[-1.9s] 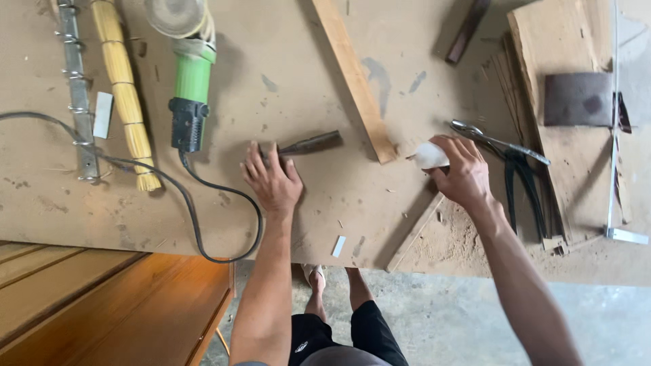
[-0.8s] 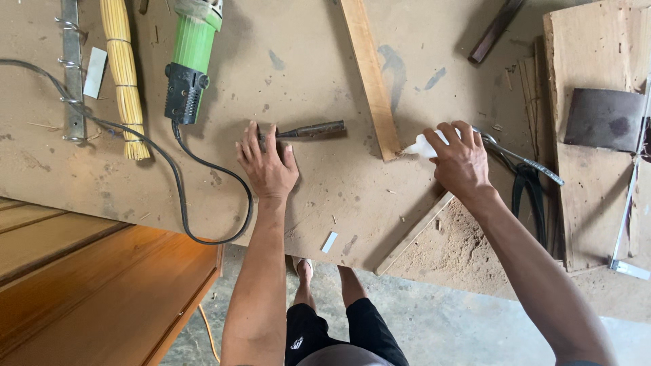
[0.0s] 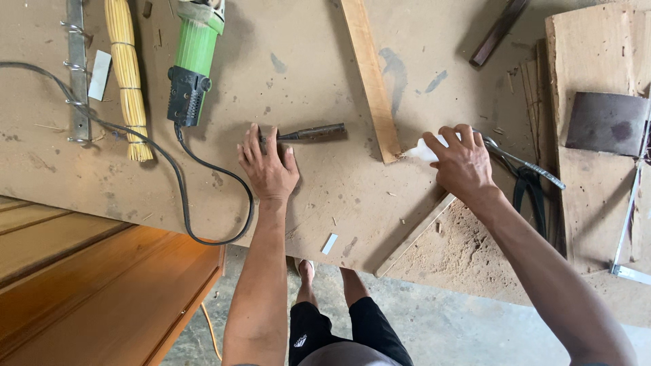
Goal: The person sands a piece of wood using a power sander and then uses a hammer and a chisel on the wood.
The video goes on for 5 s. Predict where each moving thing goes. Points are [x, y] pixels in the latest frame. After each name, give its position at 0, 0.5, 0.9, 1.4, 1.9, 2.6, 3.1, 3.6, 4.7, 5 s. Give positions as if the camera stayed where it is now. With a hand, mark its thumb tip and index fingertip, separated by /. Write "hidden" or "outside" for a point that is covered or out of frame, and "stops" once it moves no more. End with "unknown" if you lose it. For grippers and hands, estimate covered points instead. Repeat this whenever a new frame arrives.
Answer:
long wooden strip: [365, 55] [365, 55] [365, 55] [365, 55] [365, 55] [337, 7] [307, 6] [325, 38] outside outside
white glue bottle: [430, 148] [430, 149] [430, 150] [431, 152] [479, 105] [475, 99] stops
dark chisel: [297, 135] [297, 135] [297, 135] [297, 135] [297, 135] [297, 135] [294, 135] [281, 139] stops
left hand: [290, 150]/[274, 128] [290, 151]/[273, 129] [289, 150]/[273, 129] [288, 149]/[273, 129] [284, 146]/[273, 130] [279, 147]/[273, 136] [297, 133]/[299, 123] [327, 95]/[328, 93] [311, 38]/[315, 31] [306, 37]/[312, 34]
right hand: [435, 165]/[427, 140] [436, 166]/[427, 141] [434, 168]/[428, 142] [432, 168]/[428, 138] [458, 111]/[501, 97] [369, 121]/[390, 108] [370, 117]/[341, 118] [341, 130]/[345, 127] [402, 239]/[431, 220] [401, 241]/[431, 218]

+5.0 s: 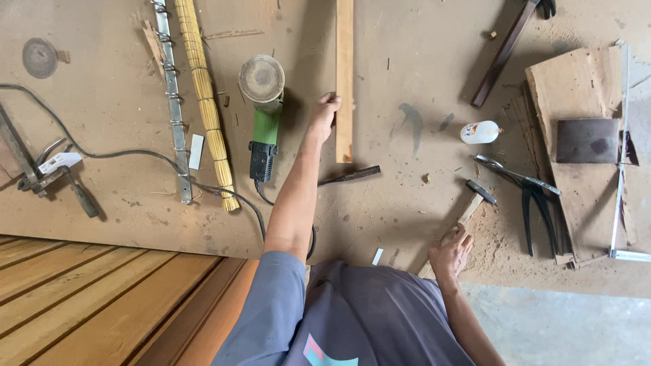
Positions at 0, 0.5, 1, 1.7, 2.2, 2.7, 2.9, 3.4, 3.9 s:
long wooden strip: [345, 63] [336, 70] [332, 75] [345, 70] stops
dark chisel: [339, 179] [339, 179] [339, 179] [429, 188] [426, 173] stops
left hand: [341, 97]/[344, 93] [327, 105]/[324, 98] [299, 166]/[300, 159] [345, 160]/[327, 152] [345, 171]/[339, 146] [343, 173]/[342, 146] [342, 171]/[340, 146] [327, 166]/[319, 148] [309, 185]/[308, 174]
right hand: [436, 246]/[458, 225] [435, 245]/[458, 224] [386, 195]/[384, 174] [428, 209]/[436, 206] [485, 250]/[514, 246] [480, 226]/[489, 229] [470, 229]/[486, 223] [495, 210]/[494, 213] [474, 208]/[481, 200]

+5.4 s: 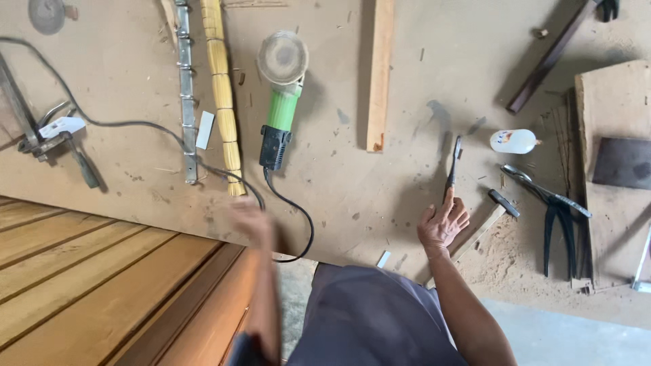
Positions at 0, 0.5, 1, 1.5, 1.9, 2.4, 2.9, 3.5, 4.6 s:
dark chisel: [452, 176] [456, 171] [459, 171] [461, 170] [462, 171] [465, 172] [470, 173] [460, 209] [460, 209]
green power sander: [281, 109] [281, 109] [281, 109] [281, 109] [281, 109] [281, 109] [281, 109] [279, 104] [430, 225]
left hand: [248, 193]/[248, 193] [379, 144]/[373, 147] [374, 143]/[373, 145] [377, 141]/[368, 140] [381, 143]/[370, 143] [376, 143]/[368, 142] [373, 138]/[365, 140] [292, 143]/[259, 127] [379, 281]/[370, 269]
right hand: [431, 207]/[452, 188] [432, 205]/[451, 186] [432, 205]/[452, 186] [431, 206]/[450, 187] [430, 206]/[450, 187] [431, 206]/[450, 187] [432, 205]/[451, 186] [460, 209]/[472, 196] [447, 201]/[439, 190]

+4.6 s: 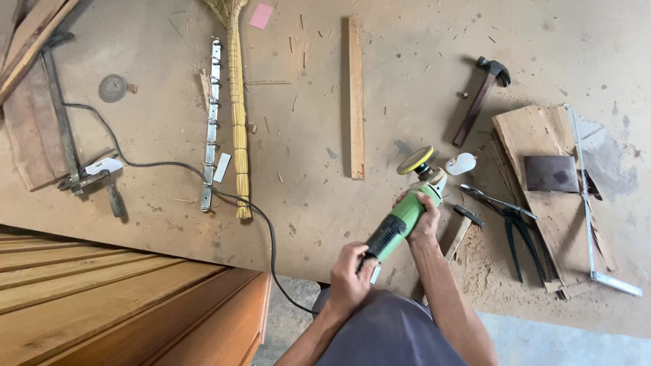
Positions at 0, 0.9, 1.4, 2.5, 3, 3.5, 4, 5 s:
long wooden strip: [356, 98] [354, 90] [326, 133] [318, 159] [312, 158] [313, 160] [306, 154] [333, 128]
green power sander: [407, 211] [413, 192] [375, 185] [370, 137] [363, 135] [367, 125] [361, 144] [383, 195]
left hand: [373, 259]/[364, 249] [366, 171]/[348, 163] [311, 217]/[307, 213] [299, 257]/[299, 252] [281, 255]/[278, 248] [286, 257]/[283, 251] [269, 248]/[270, 242] [318, 193]/[326, 192]
right hand: [417, 195]/[411, 191] [417, 170]/[434, 168] [357, 181]/[375, 150] [354, 136]/[359, 108] [346, 130]/[354, 104] [351, 119]/[360, 97] [342, 141]/[350, 114] [361, 194]/[370, 158]

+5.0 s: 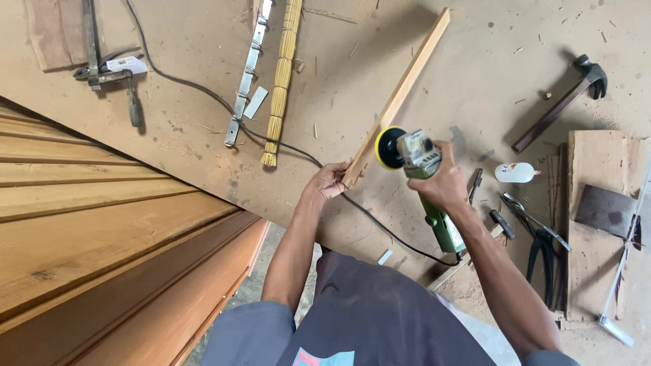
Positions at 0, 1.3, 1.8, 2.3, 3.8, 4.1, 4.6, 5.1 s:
long wooden strip: [398, 99] [379, 130] [379, 121] [375, 124] [370, 130] [366, 126] [372, 113] [371, 116]
green power sander: [429, 189] [447, 193] [408, 188] [426, 153] [438, 117] [462, 92] [394, 177] [412, 141]
left hand: [353, 162]/[361, 164] [345, 169]/[352, 175] [327, 179]/[333, 181] [324, 182]/[328, 186] [316, 183]/[319, 195] [321, 175]/[332, 183] [333, 202]/[334, 195] [336, 204]/[337, 197]
right hand: [406, 181]/[428, 145] [430, 181]/[460, 154] [392, 188]/[402, 155] [403, 151]/[421, 117] [421, 114]/[447, 77] [447, 83]/[478, 57] [378, 183]/[383, 146] [392, 143]/[403, 109]

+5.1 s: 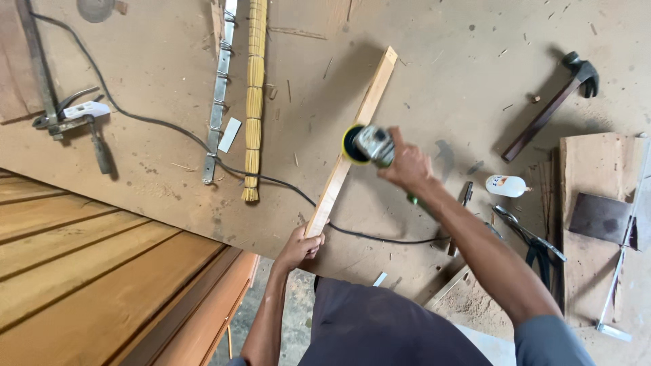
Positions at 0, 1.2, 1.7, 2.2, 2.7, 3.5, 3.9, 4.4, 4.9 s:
long wooden strip: [352, 142] [350, 143] [345, 143] [353, 130] [347, 132] [350, 131] [347, 137] [355, 131] [376, 119]
green power sander: [397, 170] [398, 141] [431, 122] [391, 190] [429, 100] [390, 178] [416, 112] [459, 88] [470, 200]
left hand: [323, 239]/[324, 230] [313, 236]/[322, 220] [301, 215]/[310, 220] [309, 200]/[315, 214] [302, 204]/[307, 219] [307, 204]/[315, 216] [303, 206]/[313, 216] [311, 203]/[320, 215] [379, 143]/[354, 126]
right hand: [376, 173]/[385, 136] [385, 145]/[390, 106] [406, 115]/[431, 77] [374, 195]/[375, 159] [408, 95]/[427, 57] [374, 184]/[372, 145] [394, 115]/[411, 73] [453, 70]/[481, 50] [465, 180]/[510, 168]

